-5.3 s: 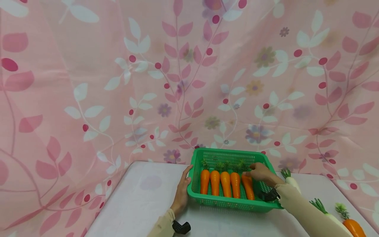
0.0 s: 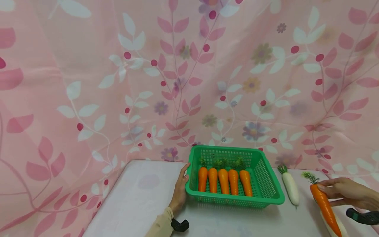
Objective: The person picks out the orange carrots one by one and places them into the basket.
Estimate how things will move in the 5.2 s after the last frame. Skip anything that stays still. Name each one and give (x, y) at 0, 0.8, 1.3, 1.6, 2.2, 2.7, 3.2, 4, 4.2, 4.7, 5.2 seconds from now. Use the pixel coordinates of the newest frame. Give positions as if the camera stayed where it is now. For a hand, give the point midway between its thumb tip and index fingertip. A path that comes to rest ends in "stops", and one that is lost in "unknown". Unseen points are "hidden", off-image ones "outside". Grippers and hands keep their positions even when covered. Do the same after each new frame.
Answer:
orange carrot with green top: (325, 208) (298, 190) (285, 184) (278, 180) (264, 169) (256, 171) (251, 175) (250, 179) (250, 180) stops
right hand: (317, 190) (293, 175) (282, 169) (274, 164) (262, 153) (255, 156) (249, 160) (248, 166) (249, 165) (250, 166) (252, 170)

